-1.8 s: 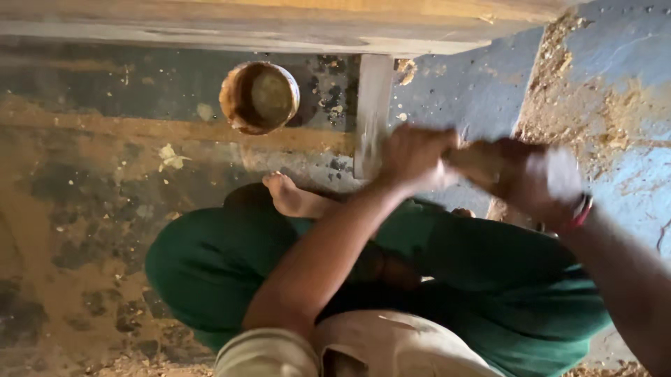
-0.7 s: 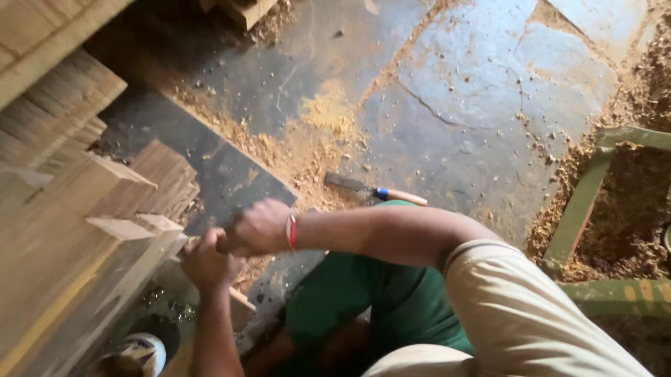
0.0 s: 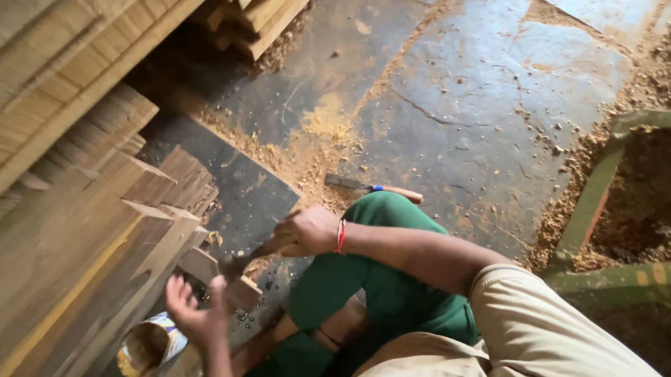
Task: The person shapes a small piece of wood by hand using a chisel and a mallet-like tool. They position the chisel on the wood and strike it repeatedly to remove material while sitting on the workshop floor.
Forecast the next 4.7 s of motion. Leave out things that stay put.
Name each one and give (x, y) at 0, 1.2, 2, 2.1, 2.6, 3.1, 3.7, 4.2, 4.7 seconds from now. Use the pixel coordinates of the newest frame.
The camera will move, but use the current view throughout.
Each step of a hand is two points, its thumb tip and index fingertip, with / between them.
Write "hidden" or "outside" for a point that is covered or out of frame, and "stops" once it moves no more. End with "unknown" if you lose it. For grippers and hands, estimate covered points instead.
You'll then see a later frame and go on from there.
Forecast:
wide chisel with wooden handle: (262, 251) (267, 256) (269, 252) (269, 251) (268, 255) (302, 253) (306, 256) (297, 243) (289, 233)
left hand: (220, 281)/(184, 277) (214, 286)/(219, 287) (219, 286)/(219, 284) (226, 287)/(220, 281) (221, 303)/(215, 285) (238, 298)/(245, 300) (200, 295)/(221, 298) (204, 321)/(203, 327) (222, 276)/(229, 282)
right hand: (283, 257)/(278, 239) (291, 262)/(281, 240) (295, 250)/(286, 236) (294, 246)/(286, 233) (292, 257)/(282, 237) (314, 251)/(308, 249) (314, 253)/(310, 253) (302, 243)/(306, 245) (295, 234)/(303, 235)

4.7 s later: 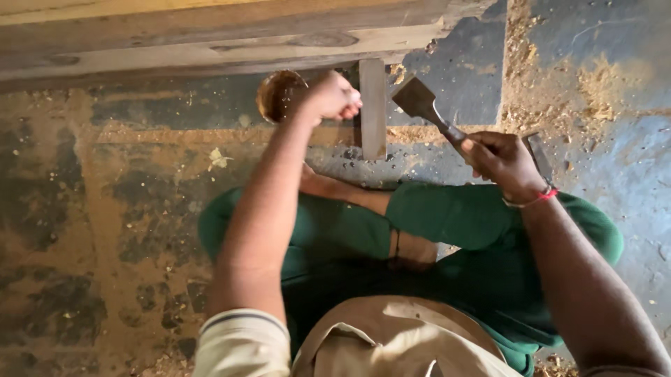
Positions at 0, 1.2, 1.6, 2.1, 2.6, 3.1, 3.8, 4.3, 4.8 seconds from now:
wide chisel with wooden handle: (457, 136) (408, 90) (408, 95) (414, 82) (414, 103) (412, 118) (407, 69) (411, 69) (411, 73)
left hand: (355, 95)/(353, 106) (385, 161)/(365, 104) (388, 163)/(363, 106) (389, 158)/(362, 94) (388, 170)/(362, 105) (384, 174)/(361, 110) (379, 129)/(360, 78) (389, 142)/(357, 81) (393, 145)/(360, 85)
right hand: (465, 146)/(461, 151) (381, 112)/(368, 77) (371, 113)/(364, 87) (367, 90)/(372, 89) (363, 107)/(370, 105) (366, 120)/(365, 108) (362, 76)/(363, 66) (363, 88)/(368, 85) (367, 96)/(368, 89)

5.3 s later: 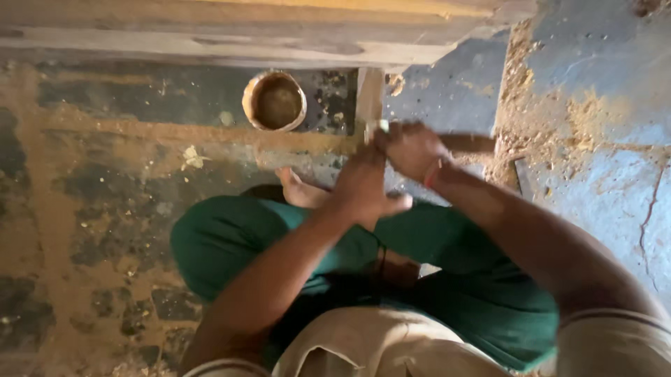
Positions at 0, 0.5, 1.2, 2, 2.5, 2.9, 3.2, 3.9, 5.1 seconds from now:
wide chisel with wooden handle: (432, 138) (433, 160) (431, 114) (431, 89) (422, 94) (431, 112) (435, 159) (433, 93) (429, 157)
left hand: (406, 193)/(383, 134) (399, 205)/(383, 145) (399, 170)/(379, 108) (396, 179)/(375, 121) (393, 157)/(372, 97) (394, 167)/(375, 106) (395, 202)/(383, 134) (412, 161)/(383, 106) (393, 204)/(381, 139)
right hand: (385, 138)/(384, 127) (384, 151)/(385, 135) (383, 114)/(382, 105) (379, 125)/(381, 118) (379, 101)/(374, 87) (381, 113)/(379, 92) (388, 146)/(386, 125) (386, 111)/(382, 97) (383, 147)/(380, 132)

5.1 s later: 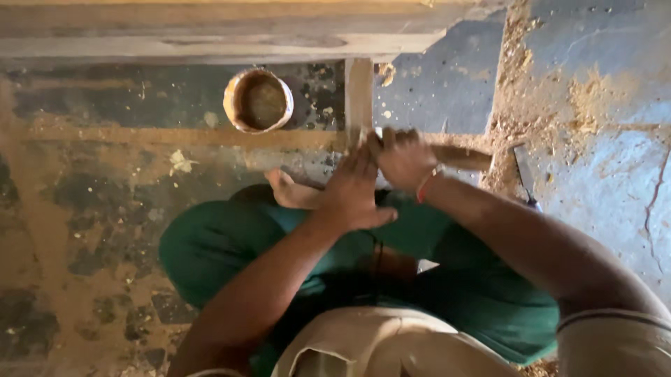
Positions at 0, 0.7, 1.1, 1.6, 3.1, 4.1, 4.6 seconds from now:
wide chisel with wooden handle: (427, 151) (402, 107) (405, 101) (394, 88) (425, 130) (419, 124) (415, 123)
left hand: (391, 201)/(376, 135) (395, 180)/(399, 127) (394, 175)/(399, 128) (378, 147)/(386, 95) (362, 110)/(357, 107) (347, 122)/(347, 101) (345, 124)/(343, 98)
right hand: (380, 143)/(377, 127) (355, 102)/(357, 89) (354, 102)/(359, 97) (359, 87)/(363, 79) (454, 147)/(454, 134) (449, 146)/(452, 136) (447, 145)/(449, 135)

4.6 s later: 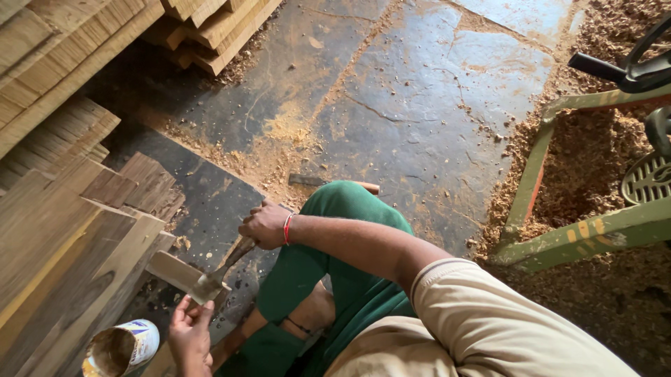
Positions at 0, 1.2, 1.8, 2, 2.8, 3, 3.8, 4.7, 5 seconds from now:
wide chisel with wooden handle: (237, 252) (238, 256) (236, 257) (237, 258) (246, 265) (235, 276) (222, 289) (233, 298) (239, 294)
left hand: (208, 305)/(193, 295) (205, 303)/(201, 301) (190, 302)/(195, 305) (190, 301)/(193, 307) (210, 303)/(209, 300) (206, 318)/(201, 312) (175, 329)/(188, 319) (173, 337)/(202, 309) (192, 326)/(199, 325)
right hand: (258, 241)/(252, 236) (254, 243)/(248, 239) (253, 246)/(249, 239) (253, 248)/(247, 241) (251, 277)/(255, 265) (239, 288)/(241, 278) (228, 297)/(235, 290) (232, 307)/(244, 313) (239, 308)/(244, 301)

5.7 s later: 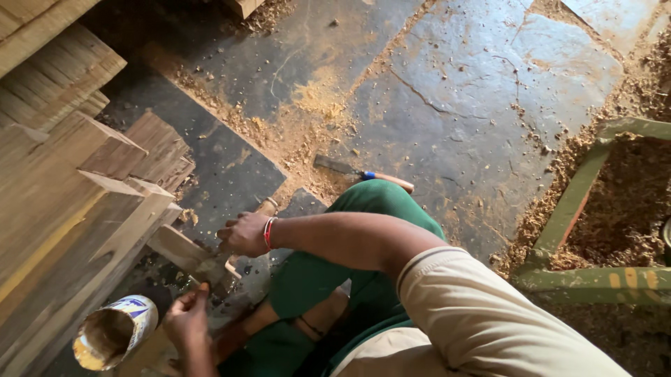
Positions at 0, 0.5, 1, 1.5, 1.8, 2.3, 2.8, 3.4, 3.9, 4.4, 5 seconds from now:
wide chisel with wooden handle: (235, 239) (256, 217) (257, 227) (263, 228) (230, 216) (238, 215) (256, 225) (249, 218) (226, 213) (222, 206) (230, 212)
left hand: (205, 287)/(198, 294) (267, 273)/(230, 264) (284, 278)/(233, 263) (284, 284)/(235, 266) (258, 271)/(206, 254) (265, 270)/(214, 252) (273, 275)/(218, 257) (275, 276)/(223, 259) (263, 268)/(208, 255) (255, 264)/(198, 247) (255, 266)/(200, 249)
right hand: (238, 255)/(223, 252) (247, 236)/(233, 235) (261, 233)/(240, 245) (264, 231)/(244, 247) (236, 225)/(216, 237) (238, 224)/(221, 233) (250, 231)/(234, 240) (248, 234)/(233, 240) (233, 234)/(221, 241) (229, 222)/(215, 230) (232, 225)/(208, 238)

